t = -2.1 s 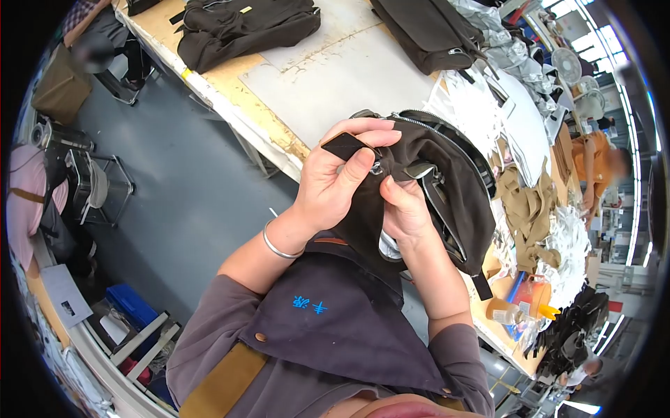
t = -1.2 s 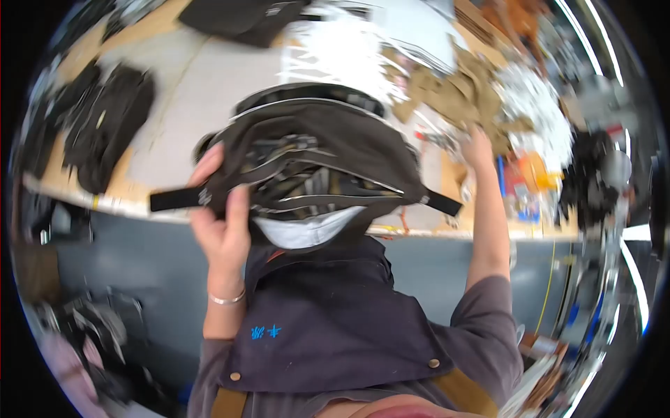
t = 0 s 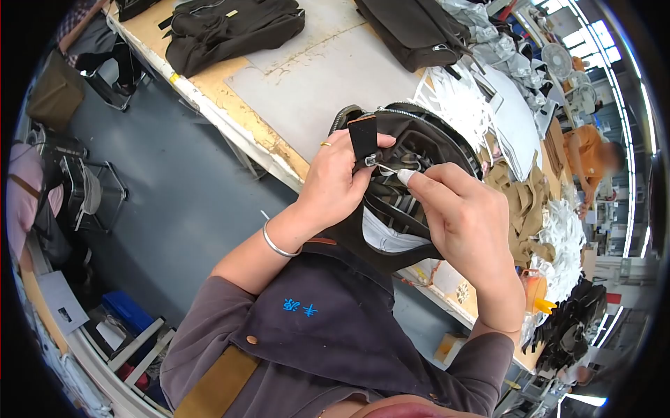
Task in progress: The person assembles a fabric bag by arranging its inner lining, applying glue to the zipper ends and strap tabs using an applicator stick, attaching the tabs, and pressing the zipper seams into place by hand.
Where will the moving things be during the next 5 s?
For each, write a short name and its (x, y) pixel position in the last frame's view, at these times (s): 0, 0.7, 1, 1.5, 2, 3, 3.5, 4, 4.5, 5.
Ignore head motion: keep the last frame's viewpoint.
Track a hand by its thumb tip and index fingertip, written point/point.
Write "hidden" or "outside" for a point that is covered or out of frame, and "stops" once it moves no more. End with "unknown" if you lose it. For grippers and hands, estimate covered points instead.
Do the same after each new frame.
dark brown fabric bag with plaid lining: (406, 186) (406, 188) (407, 188) (408, 187) (408, 186) (417, 190) (417, 191) (415, 191) (427, 193) (419, 195)
left hand: (366, 166)/(388, 140) (365, 162)/(388, 140) (366, 161)/(390, 139) (365, 159)/(392, 138) (361, 158)/(390, 137) (373, 157)/(380, 136) (367, 158)/(382, 135) (358, 161)/(389, 140) (372, 162)/(384, 141) (373, 167)/(368, 144)
right hand: (430, 196)/(419, 183) (434, 198)/(421, 184) (433, 197)/(420, 183) (431, 203)/(416, 186) (432, 213)/(419, 183) (417, 192)/(412, 174) (422, 195)/(414, 176) (425, 209)/(420, 194) (407, 198)/(392, 182) (520, 214)/(524, 196)

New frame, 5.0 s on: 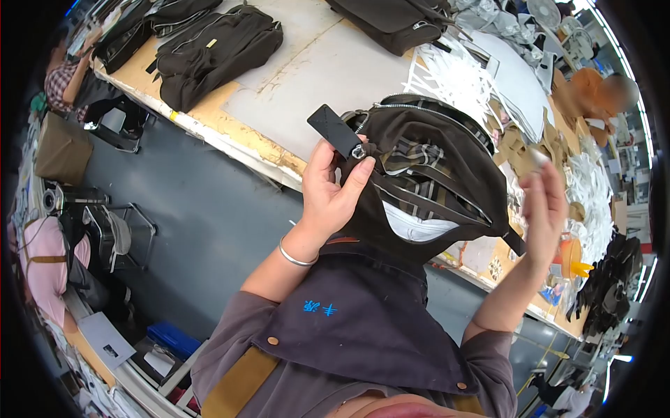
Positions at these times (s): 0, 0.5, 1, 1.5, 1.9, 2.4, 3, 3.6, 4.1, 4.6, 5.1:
dark brown fabric bag with plaid lining: (421, 180) (421, 179) (425, 130) (422, 166) (419, 171) (413, 168) stops
left hand: (369, 162)/(360, 140) (359, 141)/(355, 124) (501, 41)/outside (430, 94)/(455, 84) (430, 133)/(442, 88) (421, 101)/(441, 84) (438, 89)/(449, 76) (444, 88)/(446, 75) (436, 86)/(443, 78) (441, 89)/(439, 80) (444, 87)/(448, 71)
right hand: (532, 179)/(534, 158) (544, 199)/(553, 186) (501, 81)/(508, 55) (478, 119)/(471, 113) (453, 121)/(484, 86) (446, 114)/(470, 86) (468, 108)/(474, 88) (463, 98)/(470, 86) (465, 102)/(470, 88) (460, 100)/(469, 89) (462, 106)/(468, 91)

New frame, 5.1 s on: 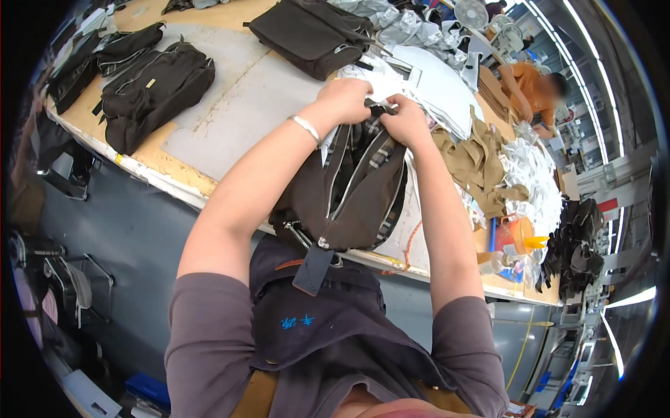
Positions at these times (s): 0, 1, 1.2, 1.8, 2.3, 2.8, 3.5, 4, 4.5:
dark brown fabric bag with plaid lining: (344, 184) (342, 197) (346, 198) (359, 189) (356, 197) (409, 160) (358, 173) (328, 171) (324, 172)
left hand: (363, 105)/(366, 89) (363, 145)/(352, 128) (362, 150)/(356, 131) (370, 175)/(371, 151) (351, 168)/(370, 154) (294, 234)/(341, 207) (256, 156)/(244, 150) (340, 185)/(343, 175) (373, 202)/(377, 189)
right hand: (383, 119)/(388, 104) (374, 111)/(359, 110) (391, 118)/(356, 118) (410, 156)/(368, 152) (390, 159)/(366, 146) (518, 148)/(486, 126) (439, 180)/(436, 180) (418, 197)/(420, 187) (415, 206)/(414, 192)

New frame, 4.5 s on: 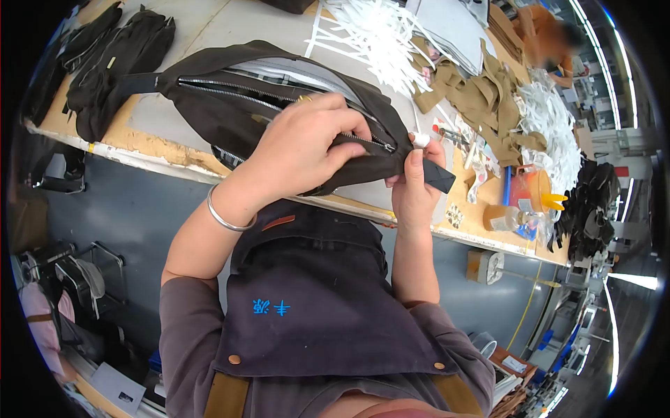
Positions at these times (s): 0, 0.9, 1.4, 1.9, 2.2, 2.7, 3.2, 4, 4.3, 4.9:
left hand: (355, 151)/(359, 133) (359, 163)/(357, 149) (355, 133)/(352, 123) (342, 152)/(329, 138) (345, 149)/(336, 135) (386, 147)/(372, 131) (383, 144)/(373, 121) (378, 142)/(373, 123) (380, 141)/(377, 119) (369, 138)/(363, 120)
right hand: (414, 155)/(412, 135) (394, 166)/(396, 144) (383, 180)/(386, 160) (398, 163)/(414, 116) (394, 170)/(402, 130) (402, 163)/(404, 127) (400, 149)/(399, 127) (391, 159)/(398, 131) (393, 156)/(399, 127) (388, 152)/(384, 161)

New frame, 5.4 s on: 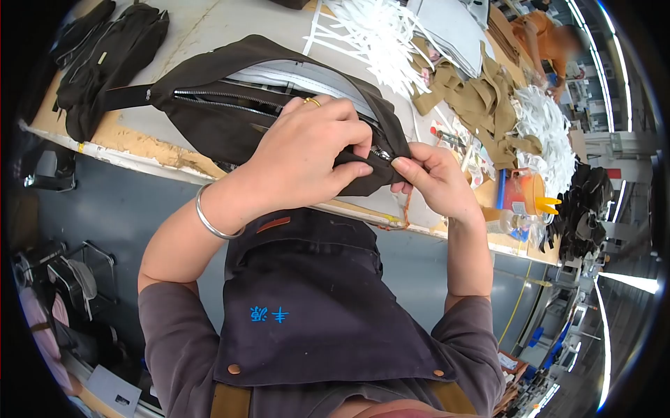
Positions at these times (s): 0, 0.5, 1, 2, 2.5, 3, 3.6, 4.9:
left hand: (362, 172)/(350, 156) (371, 172)/(357, 156) (369, 167)/(355, 156) (368, 167)/(352, 162) (364, 169)/(357, 157) (368, 168)/(361, 163) (364, 175)/(355, 164) (346, 171)/(332, 160)
right hand: (395, 161)/(385, 167) (394, 164)/(384, 168) (392, 164)/(382, 169) (389, 175)/(404, 153) (388, 174)/(404, 149) (387, 173)/(401, 150) (384, 175)/(393, 147) (386, 178)/(390, 152)

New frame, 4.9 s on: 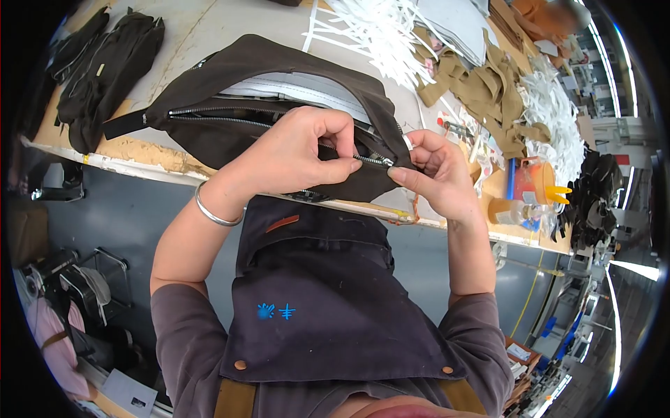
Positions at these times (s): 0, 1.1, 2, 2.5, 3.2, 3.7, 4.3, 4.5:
dark brown fabric bag with plaid lining: (278, 118) (278, 156) (356, 147) (325, 147) (330, 147) stops
left hand: (351, 169)/(337, 159) (356, 247)/(352, 225) (196, 118)/(217, 120) (178, 133)/(205, 131) (243, 177)/(240, 171) (222, 191)/(209, 185) (235, 174)/(224, 138) (237, 174)/(226, 140)
right hand: (392, 175)/(395, 147) (203, 120)/(186, 91) (507, 171)/(491, 151) (435, 181)/(421, 161) (268, 156)/(262, 139) (277, 151)/(277, 140) (260, 173)/(265, 152) (257, 172)/(267, 156)

